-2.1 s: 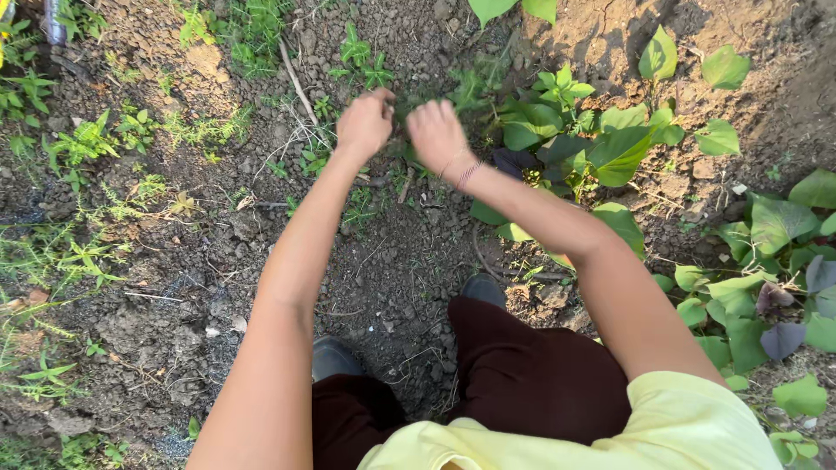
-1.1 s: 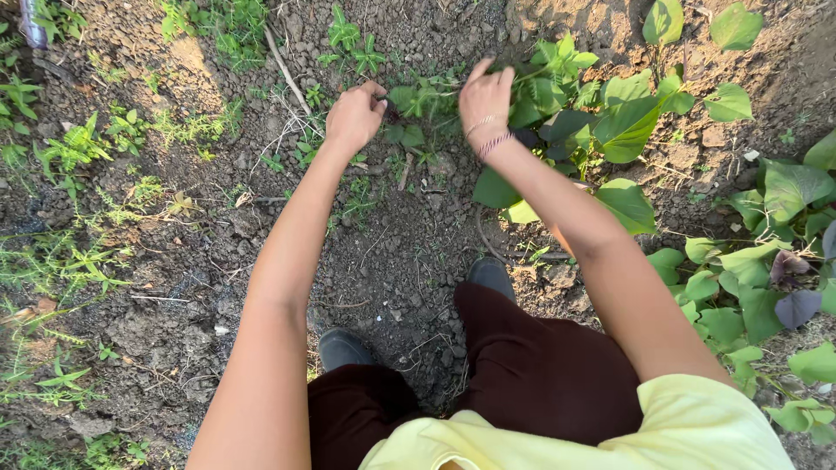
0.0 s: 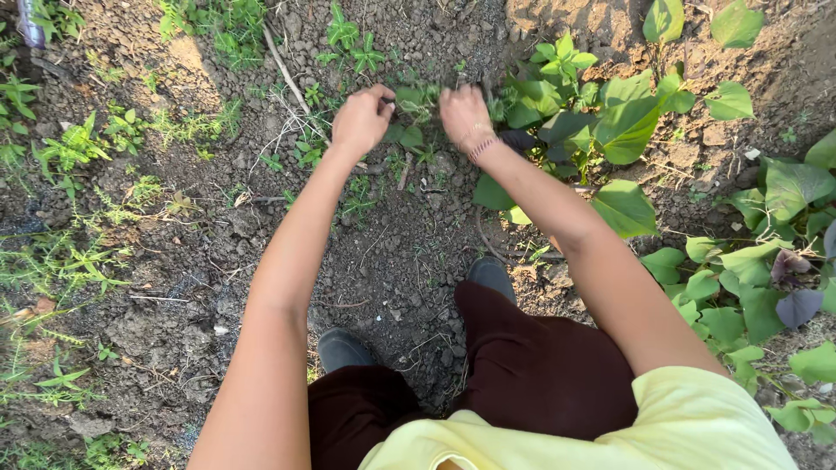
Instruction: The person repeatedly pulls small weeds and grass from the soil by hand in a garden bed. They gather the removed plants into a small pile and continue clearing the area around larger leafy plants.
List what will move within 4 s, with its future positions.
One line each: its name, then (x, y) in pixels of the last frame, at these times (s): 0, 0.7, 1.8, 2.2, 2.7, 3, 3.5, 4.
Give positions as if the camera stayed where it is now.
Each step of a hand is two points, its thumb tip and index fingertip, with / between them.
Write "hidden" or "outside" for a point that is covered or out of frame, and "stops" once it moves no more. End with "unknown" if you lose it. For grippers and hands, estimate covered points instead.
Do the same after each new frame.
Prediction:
bunch of green weeds with roots: (428, 102) (419, 142) (469, 112) (591, 46) (539, 99) (540, 110) (542, 127) (549, 173)
left hand: (388, 109)/(389, 97) (381, 145)/(381, 150) (425, 108)/(421, 105) (557, 101)/(523, 76) (589, 236)/(594, 227) (575, 244)/(582, 226) (523, 149)/(515, 130) (579, 132)/(542, 107)
right hand: (451, 106)/(453, 99) (448, 142)/(452, 138) (492, 123)/(500, 119) (597, 57)/(601, 59) (564, 106)/(566, 101) (547, 109)/(557, 91) (551, 149)/(554, 143) (547, 187)/(552, 182)

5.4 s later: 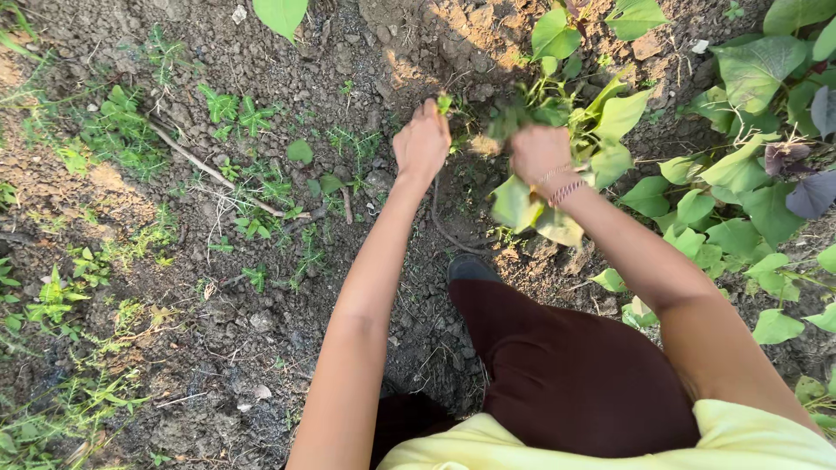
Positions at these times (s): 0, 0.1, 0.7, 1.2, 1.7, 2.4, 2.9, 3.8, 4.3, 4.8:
bunch of green weeds with roots: (499, 134) (491, 158) (476, 128) (465, 155) (430, 164) (457, 120) (424, 142) (429, 127) (375, 53) (414, 108)
left hand: (443, 114)/(430, 108) (467, 112)/(438, 106) (422, 156)/(422, 154) (401, 152)/(394, 152) (399, 166)/(392, 171) (393, 168)/(386, 172) (385, 171)/(379, 177) (397, 119)/(374, 111) (393, 141)/(393, 144) (366, 195)/(356, 198)
right hand: (523, 150)/(527, 150) (514, 175)/(515, 171) (497, 134)/(503, 134) (484, 181)/(483, 165) (455, 179)/(461, 178) (476, 135)/(478, 124) (439, 154)/(447, 147) (451, 137)/(446, 119) (395, 60)/(396, 50) (431, 113)/(435, 109)

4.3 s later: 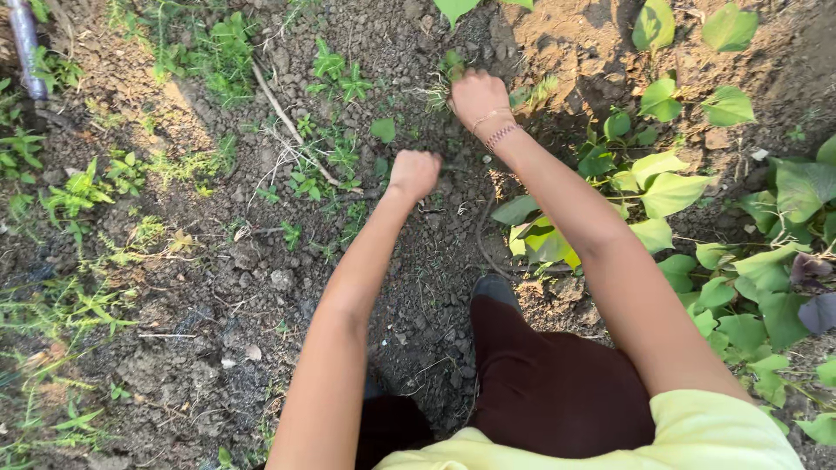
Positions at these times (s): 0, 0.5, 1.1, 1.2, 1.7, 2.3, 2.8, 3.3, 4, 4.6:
bunch of green weeds with roots: (447, 81) (463, 141) (439, 192) (435, 201) (384, 229) (441, 273) (369, 265) (372, 254) (333, 144) (358, 83)
left hand: (432, 164)/(430, 167) (392, 204)/(381, 203) (344, 255)/(334, 249) (338, 252)/(328, 247) (330, 241)/(326, 224) (354, 236)/(344, 233) (294, 254)/(298, 246) (317, 262)/(316, 261) (250, 215)/(249, 211) (294, 157)/(294, 162)
right hand: (463, 94)/(466, 85) (477, 151)/(481, 149) (461, 198)/(455, 187) (455, 213)/(450, 199) (398, 228)/(397, 220) (462, 282)/(466, 275) (386, 261)/(364, 242) (391, 262)/(387, 254) (348, 156)/(340, 134) (377, 82)/(379, 76)

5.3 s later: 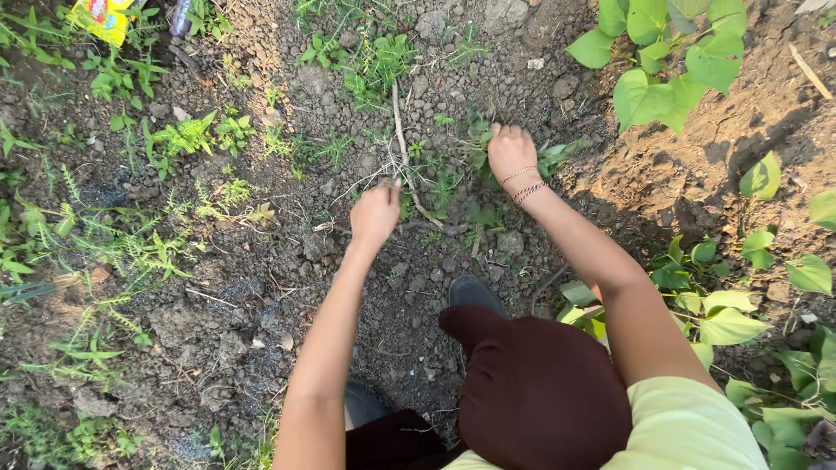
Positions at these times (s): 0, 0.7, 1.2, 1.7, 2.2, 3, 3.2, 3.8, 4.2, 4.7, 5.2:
bunch of green weeds with roots: (481, 141) (471, 77) (426, 171) (417, 123) (355, 189) outside outside outside outside stops
long dry stick with twigs: (402, 150) (402, 150) (409, 152) (387, 172) (270, 331) outside outside outside stops
left hand: (396, 182)/(392, 196) (397, 180)/(389, 200) (414, 188)/(405, 188) (389, 210)/(375, 214) (270, 380)/(253, 386) outside outside outside outside (237, 445)/(233, 449) (236, 448)/(233, 450)
right hand: (499, 140)/(501, 129) (484, 74)/(480, 67) (448, 174)/(433, 148) (435, 126)/(430, 106) (375, 178)/(363, 168) outside outside outside (264, 441)/(263, 431) (238, 359)/(235, 351) (260, 433)/(254, 432)

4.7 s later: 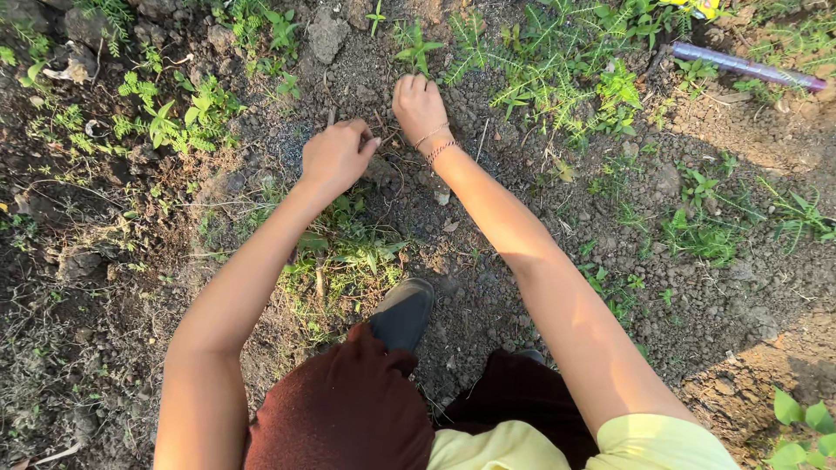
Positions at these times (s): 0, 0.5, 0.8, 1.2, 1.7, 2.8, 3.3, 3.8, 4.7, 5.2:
bunch of green weeds with roots: (333, 232) (333, 232) (333, 232) (333, 232) (333, 232) (333, 232) (333, 232) (292, 235) (304, 262) (304, 262)
small green weed sprig: (418, 113) (418, 113) (418, 113) (418, 113) (427, 88) (469, 157) (343, 220) (371, 262) hidden hidden
left hand: (377, 145)/(364, 144) (376, 145)/(363, 144) (374, 149)/(361, 148) (370, 161)/(356, 160) (370, 164)/(356, 163) (359, 168)/(350, 168) (330, 169)/(336, 154) (374, 204)/(360, 172) (390, 206)/(394, 196) (404, 206)/(412, 200)
right hand: (407, 98)/(412, 90) (406, 156)/(408, 150) (417, 139)/(414, 126) (415, 139)/(413, 126) (442, 103)/(445, 99) (410, 107)/(413, 105) (340, 222)/(351, 213) (324, 274)/(317, 242) (398, 209)/(398, 199) (429, 196)/(434, 184)

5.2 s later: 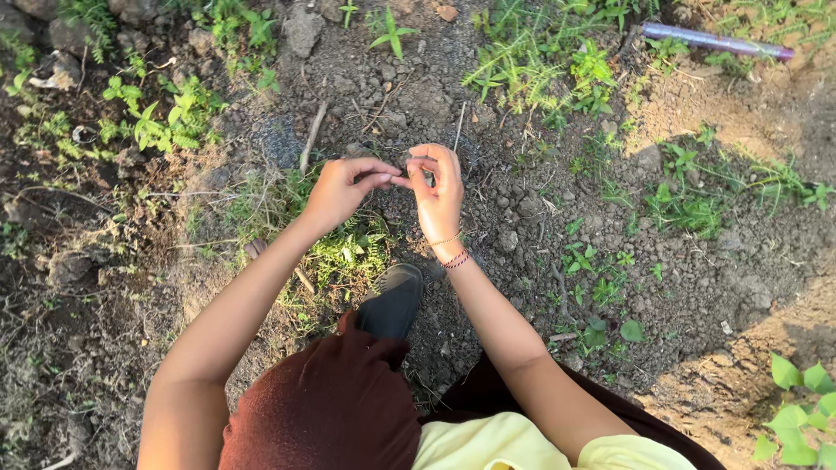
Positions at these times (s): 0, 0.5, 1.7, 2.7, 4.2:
feathery green weed tuft: (536, 159) (536, 159) (502, 162) (469, 106) (516, 128)
left hand: (386, 177)/(394, 171) (383, 174)/(388, 164) (348, 194)/(335, 178) (319, 229)/(307, 219) (465, 150)/(463, 148)
right hand: (410, 165)/(414, 153) (405, 160)/(404, 149) (442, 165)/(439, 156) (420, 130)/(417, 120) (482, 145)/(486, 141)

